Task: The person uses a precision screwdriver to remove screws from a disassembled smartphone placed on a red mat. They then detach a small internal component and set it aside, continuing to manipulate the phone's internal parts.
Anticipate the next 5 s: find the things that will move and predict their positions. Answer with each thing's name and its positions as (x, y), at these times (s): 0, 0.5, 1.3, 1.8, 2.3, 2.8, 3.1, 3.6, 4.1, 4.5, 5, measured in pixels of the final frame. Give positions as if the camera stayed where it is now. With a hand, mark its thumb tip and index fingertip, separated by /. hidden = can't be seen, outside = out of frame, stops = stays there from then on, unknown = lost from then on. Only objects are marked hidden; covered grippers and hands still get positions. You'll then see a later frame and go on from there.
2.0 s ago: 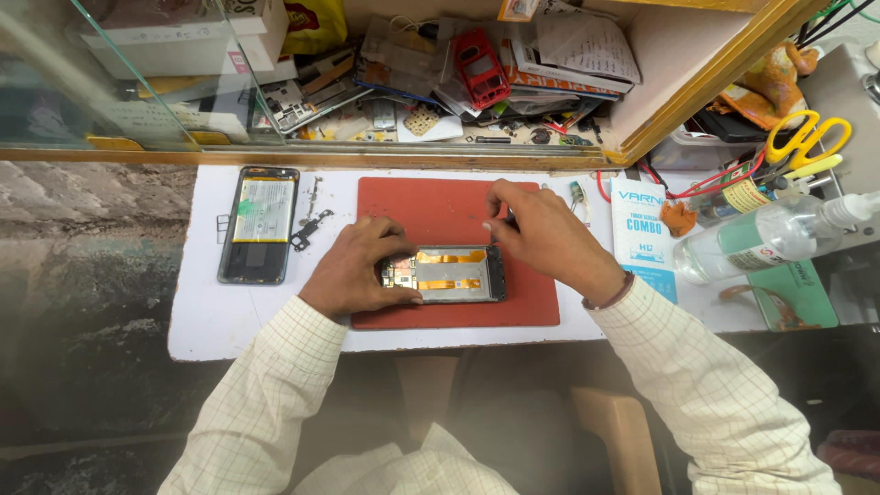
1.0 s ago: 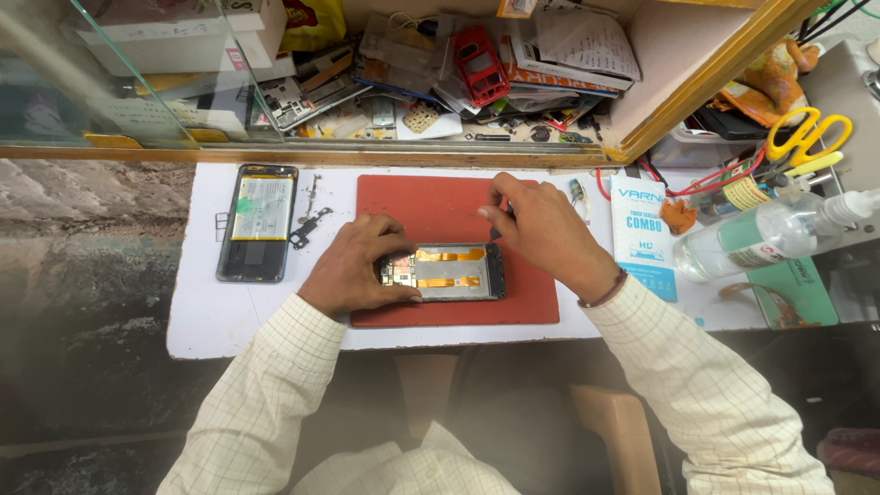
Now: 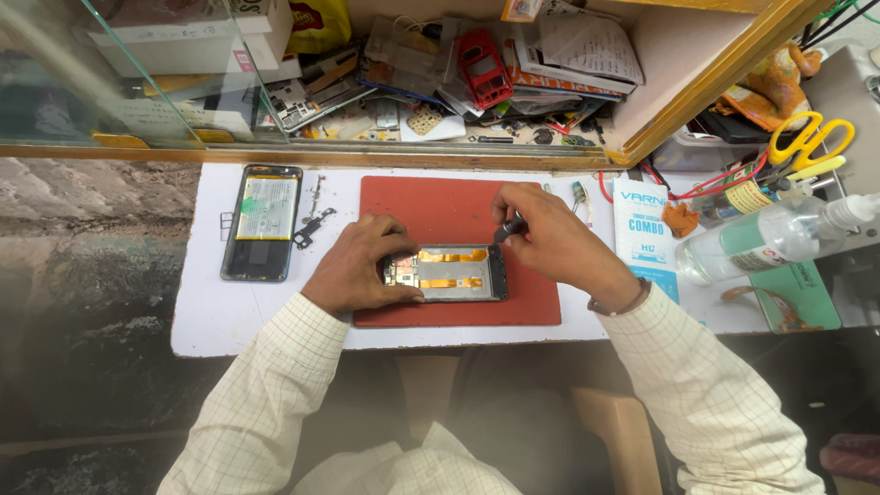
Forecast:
silver precision screwdriver: (509, 228) (511, 222) (516, 222) (507, 228) (521, 239) (462, 239) (459, 238) (586, 252) (571, 251) stops
thin metal tweezers: hidden hidden hidden hidden hidden (592, 280) (592, 280) (592, 280) (592, 280) (592, 280) (618, 273)
left hand: (416, 301)/(412, 253) (418, 302)/(414, 252) (417, 289)/(412, 252) (415, 281)/(408, 253) (415, 275)/(407, 247) (408, 254)/(400, 235) (388, 227)/(381, 225) (370, 214)/(367, 204) (368, 210)/(365, 195) (399, 240)/(391, 220) (402, 244)/(397, 229)
right hand: (503, 235)/(496, 213) (491, 234)/(515, 208) (492, 224)/(496, 207) (490, 242)/(504, 206) (529, 249)/(523, 238) (463, 251)/(468, 241) (461, 249)/(467, 243) (582, 254)/(594, 259) (566, 259)/(575, 264) (570, 256)/(579, 260) (607, 258)/(615, 250)

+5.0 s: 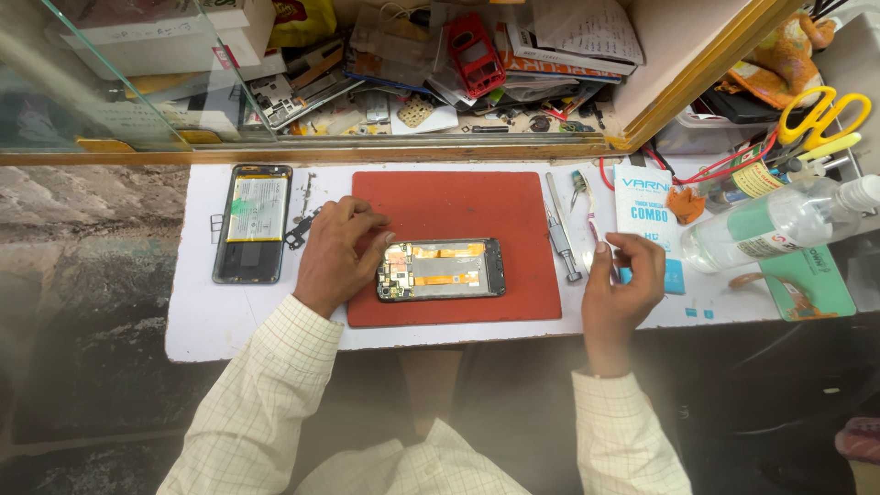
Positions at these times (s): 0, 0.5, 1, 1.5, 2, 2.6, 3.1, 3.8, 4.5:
opened smartphone chassis with orange flex cables: (440, 269) (440, 269) (440, 269) (440, 269) (446, 266) (443, 268) (442, 264) (442, 262) (442, 226)
small black phone speaker module: (495, 267) (495, 267) (495, 267) (495, 267) (496, 265) (495, 266) (494, 261) (494, 259) (475, 210)
thin metal tweezers: (610, 261) (588, 264) (595, 276) (595, 276) (595, 276) (595, 276) (595, 276) (593, 282) (586, 301)
left hand: (390, 239)/(384, 224) (386, 231)/(384, 226) (386, 231)/(384, 226) (410, 250)/(405, 233) (479, 306)/(476, 237) (481, 301)/(470, 241) (483, 298)/(471, 235) (481, 296)/(470, 234) (481, 257)/(456, 185)
right hand: (601, 246)/(607, 237) (575, 262)/(579, 249) (614, 315)/(615, 291) (590, 330)/(604, 299) (590, 273)/(603, 262) (596, 266)/(600, 254) (628, 312)/(615, 293) (588, 314)/(592, 288) (573, 331)/(594, 294)

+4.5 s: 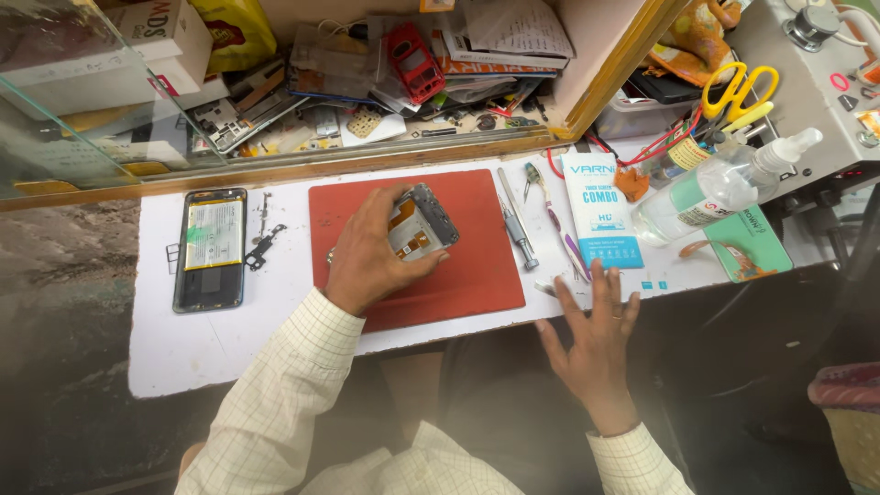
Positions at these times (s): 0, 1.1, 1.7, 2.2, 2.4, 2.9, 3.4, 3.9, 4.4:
opened smartphone chassis with orange flex cables: (406, 232) (408, 226) (415, 218) stops
small black phone speaker module: (435, 213) (412, 170) (418, 163) stops
thin metal tweezers: (549, 290) (448, 165) (436, 140) hidden hidden hidden hidden (420, 145) (419, 142)
left hand: (442, 258)/(410, 190) (421, 185)/(416, 161) (429, 178)/(419, 154) (432, 177)/(423, 155) (433, 177)/(422, 155) (432, 177)/(422, 154) (431, 178)/(419, 159) (433, 177)/(412, 157) (430, 176)/(406, 151)
right hand: (542, 322)/(558, 284) (457, 158)/(455, 149) (447, 148)/(443, 135) (436, 149)/(433, 136) (435, 150)/(431, 137) (432, 150)/(422, 138) (435, 149)/(419, 137) (434, 148)/(417, 141) (435, 150)/(427, 135)

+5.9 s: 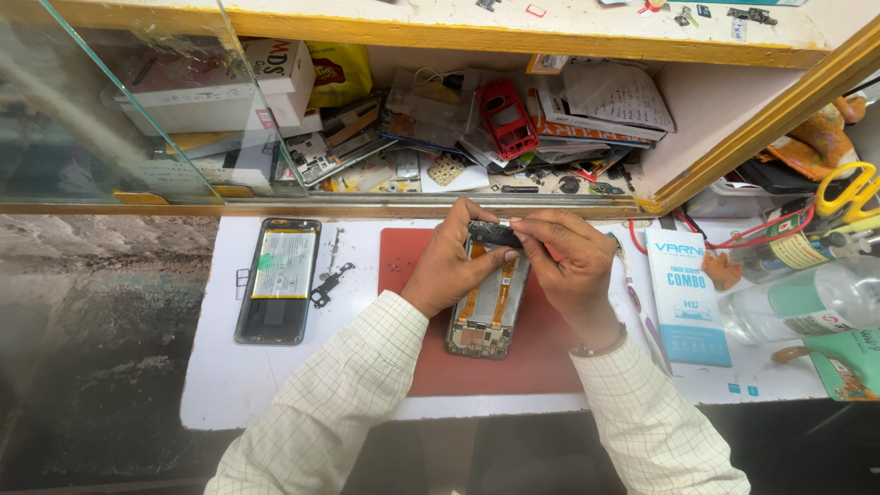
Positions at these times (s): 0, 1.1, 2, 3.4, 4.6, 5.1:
small black phone speaker module: (495, 235) (505, 236) (505, 235) (510, 237) (501, 242) (495, 257)
thin metal tweezers: (510, 224) (504, 221) (505, 219) (513, 223) (556, 247) (550, 266)
left hand: (513, 252)/(491, 222) (515, 253)/(490, 224) (514, 252)/(490, 221) (519, 256)/(502, 230) (515, 259)/(498, 237) (507, 261)/(492, 245)
right hand: (520, 230)/(516, 217) (514, 226)/(501, 220) (514, 220)/(503, 218) (516, 222)/(502, 221) (529, 251)/(532, 239) (523, 274)/(527, 263)

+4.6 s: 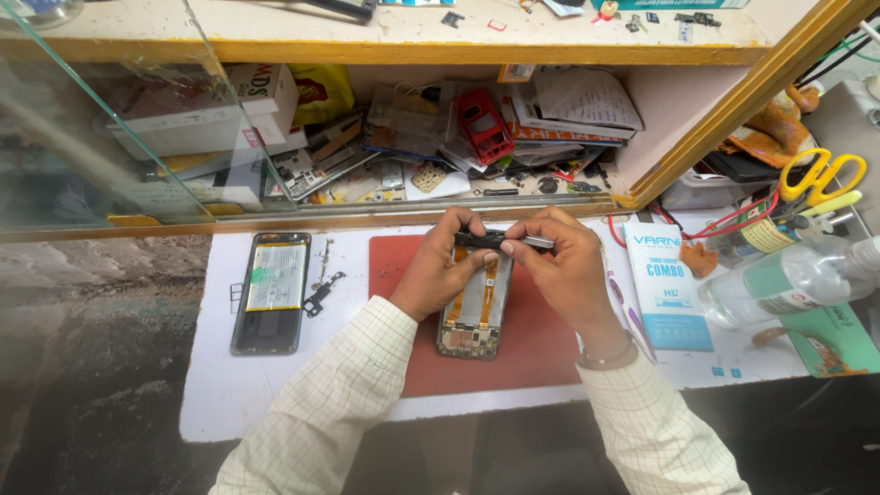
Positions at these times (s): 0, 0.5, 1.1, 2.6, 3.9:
opened smartphone chassis with orange flex cables: (474, 294) (474, 291) (474, 290) (476, 289) (461, 328)
small black phone speaker module: (480, 241) (475, 255) (493, 255) (538, 259) (527, 245)
thin metal tweezers: (532, 242) (527, 260) (527, 263) (562, 283) (563, 228)
left hand: (495, 256)/(478, 237) (488, 259)/(472, 244) (485, 259)/(473, 200) (492, 251)/(481, 229) (500, 316)/(508, 285)
right hand: (507, 247)/(509, 236) (502, 269)/(505, 259) (513, 277)/(518, 268) (560, 280)/(557, 276) (544, 240)/(544, 238)

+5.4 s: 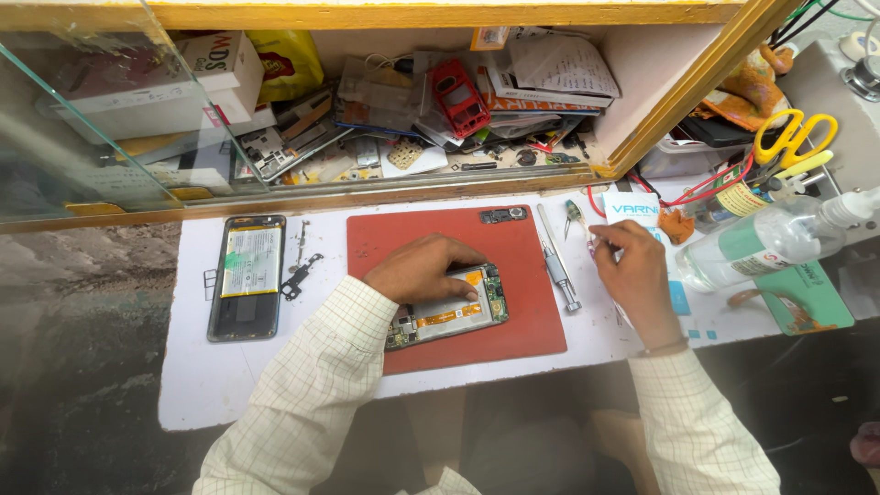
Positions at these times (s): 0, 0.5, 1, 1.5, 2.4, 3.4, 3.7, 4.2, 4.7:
opened smartphone chassis with orange flex cables: (441, 305) (442, 303) (455, 272) (448, 266) (450, 277) (445, 277) (448, 277) (457, 267) (456, 266)
thin metal tweezers: (594, 245) (601, 270) (610, 300) stops
left hand: (472, 299)/(484, 260) (472, 291)/(482, 260) (464, 240)/(478, 213) (458, 217)/(467, 199) (456, 227)/(467, 210) (446, 230)/(464, 209) (448, 233)/(465, 211) (448, 221)/(454, 199) (447, 219)/(451, 196)
right hand: (598, 242)/(592, 231) (581, 249)/(583, 233) (517, 266)/(516, 240) (502, 246)/(507, 222) (502, 250)/(503, 229) (566, 386)/(578, 365) (568, 390)/(578, 369) (551, 335)/(553, 313) (521, 257)/(517, 245)

